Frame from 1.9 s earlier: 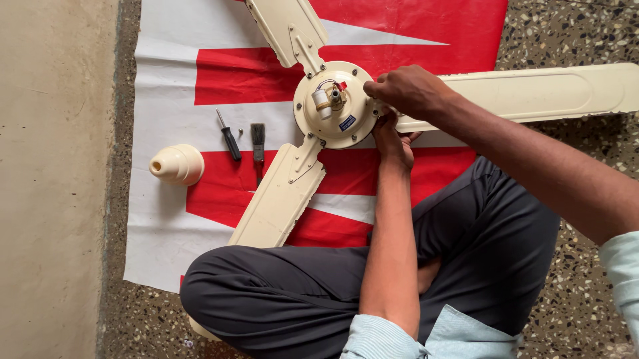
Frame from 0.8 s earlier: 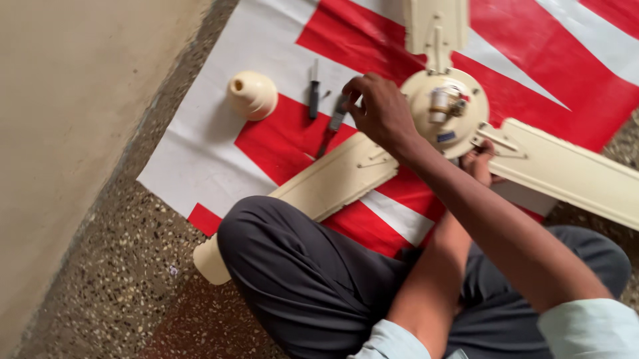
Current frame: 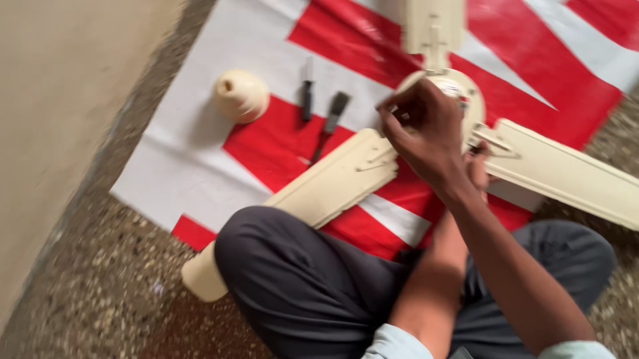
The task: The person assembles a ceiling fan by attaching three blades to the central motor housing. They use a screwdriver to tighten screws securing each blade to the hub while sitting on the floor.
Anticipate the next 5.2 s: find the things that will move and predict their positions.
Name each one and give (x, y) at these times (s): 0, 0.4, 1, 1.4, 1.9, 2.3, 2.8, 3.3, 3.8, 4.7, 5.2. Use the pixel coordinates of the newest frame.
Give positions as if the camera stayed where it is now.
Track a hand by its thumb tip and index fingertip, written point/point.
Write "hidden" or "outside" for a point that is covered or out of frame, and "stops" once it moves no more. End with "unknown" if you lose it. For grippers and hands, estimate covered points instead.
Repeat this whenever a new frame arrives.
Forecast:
cream three-blade ceiling fan: (449, 108) (426, 115) (428, 117) stops
small metal screw: (379, 109) (500, 143) (463, 144) stops
left hand: (480, 140)/(482, 137) (479, 146)/(479, 142) (477, 151)/(481, 148) stops
right hand: (386, 113)/(393, 107) (522, 153)/(522, 139) (485, 143)/(484, 141) stops

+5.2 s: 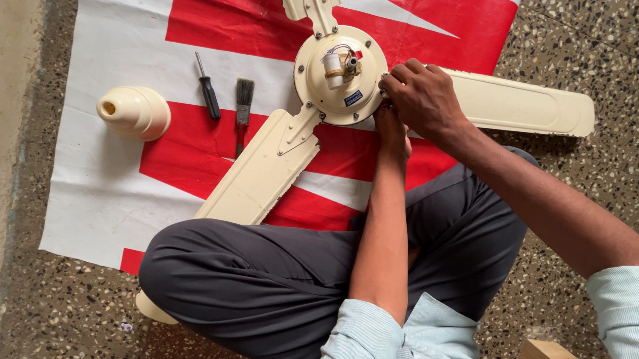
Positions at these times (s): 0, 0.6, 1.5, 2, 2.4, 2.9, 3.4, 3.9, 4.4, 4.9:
right hand: (391, 91)/(390, 85) (391, 92)/(390, 89) (390, 89)/(393, 88) (389, 90)/(392, 89) (387, 91)/(390, 89) (387, 91)/(390, 88) (386, 91)/(389, 85) (384, 87)/(388, 83) (377, 91)/(384, 84) (377, 91)/(387, 83)

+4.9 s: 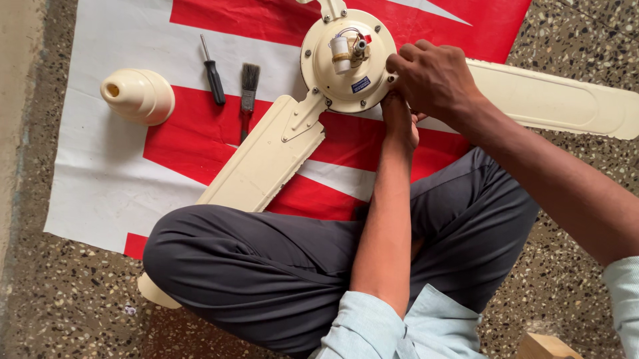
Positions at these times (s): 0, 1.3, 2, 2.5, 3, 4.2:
left hand: (399, 85)/(402, 72) (398, 100)/(402, 106) (362, 90)/(294, 32) (358, 96)/(303, 31) (362, 102)/(294, 39) (369, 93)/(305, 39)
right hand: (390, 79)/(401, 70) (425, 127)/(414, 60) (417, 132)/(414, 65) (413, 132)/(412, 66) (407, 135)/(405, 70) (406, 131)/(405, 65)

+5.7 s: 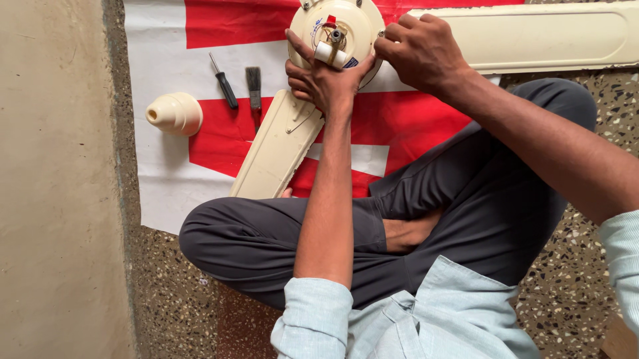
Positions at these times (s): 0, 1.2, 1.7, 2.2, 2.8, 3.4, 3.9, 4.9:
cream three-blade ceiling fan: (335, 40) (337, 36) (337, 36) (338, 35) (339, 35) (337, 41) (334, 37) (344, 19)
small metal screw: hidden (382, 51) (382, 51) (381, 52) (385, 36) stops
small metal screw: (381, 35) (383, 33) (383, 33) (383, 33) (385, 33) (384, 36) (378, 29) (388, 2)
left hand: (374, 57)/(284, 35) (375, 58)/(284, 32) (376, 59)/(285, 34) (376, 59)/(286, 33) (377, 59)/(286, 34) (376, 63)/(286, 37) (371, 57)/(279, 38) (259, 69)/(245, 66)
right hand: (386, 48)/(392, 49) (384, 49)/(387, 43) (382, 58)/(390, 45) (381, 56)/(389, 46) (392, 41)/(390, 30) (388, 39)/(394, 29) (380, 56)/(385, 22) (403, 92)/(392, 13)

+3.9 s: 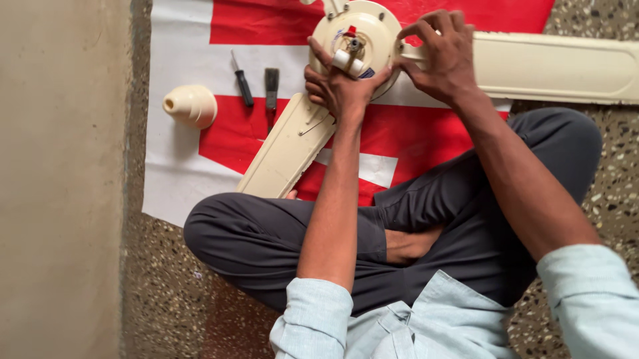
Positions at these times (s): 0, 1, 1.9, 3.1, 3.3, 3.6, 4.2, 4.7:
cream three-blade ceiling fan: (355, 48) (368, 33) (368, 33) (368, 33) (368, 33) (368, 33) (368, 25) (370, 24)
black-handled screwdriver: (243, 83) (243, 83) (332, 18) (474, 74) (473, 70) (495, 54) (499, 51) (470, 79)
red-handled paintbrush: (272, 100) hidden hidden (214, 50) (237, 59) stops
small metal screw: (400, 46) (425, 26) stops
left hand: (390, 71)/(305, 42) (281, 69)/(267, 65) (223, 97)/(204, 91) (233, 47)/(228, 48) (256, 109)/(250, 110) (231, 185)/(226, 180) (290, 189)/(274, 172) (303, 161)/(279, 142)
right hand: (400, 71)/(409, 39) (418, 107)/(418, 31) (291, 53)/(278, 55) (443, 92)/(435, 72) (451, 99)/(449, 76) (487, 108)/(488, 84) (524, 120)/(518, 94) (513, 125)/(521, 104)

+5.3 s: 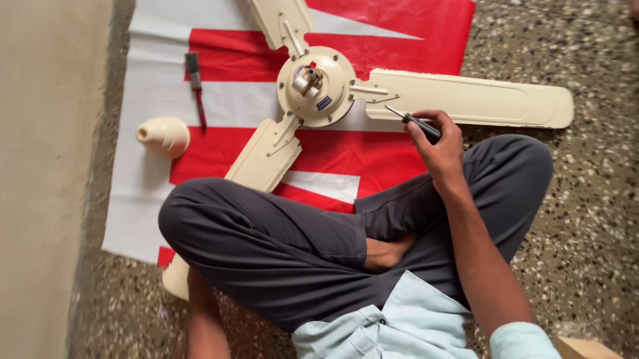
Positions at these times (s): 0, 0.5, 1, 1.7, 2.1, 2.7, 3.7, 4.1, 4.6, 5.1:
cream three-blade ceiling fan: (316, 87) (310, 90) (319, 96) (326, 101) (329, 100) (336, 99) stops
black-handled screwdriver: (414, 121) (393, 95) (388, 96) (364, 100) (358, 101) (355, 105) hidden hidden hidden hidden
small metal screw: (350, 97) (350, 97) (350, 97) (350, 97) (358, 110) (360, 110) (368, 109) (369, 109) stops
left hand: (194, 204)/(186, 199) (291, 171)/(284, 162) (369, 105)/(382, 103) (371, 105)/(387, 103) (374, 106)/(390, 101) (385, 107)/(393, 101) (390, 109)/(397, 102) stops
right hand: (411, 124)/(415, 117) (388, 93)/(393, 92) (384, 95)/(389, 90) (360, 103)/(365, 94) (358, 104)/(364, 98) (356, 106)/(359, 100) (360, 108)/(369, 90) (359, 101)/(379, 91) (367, 101)/(377, 87) (366, 96)/(360, 75)

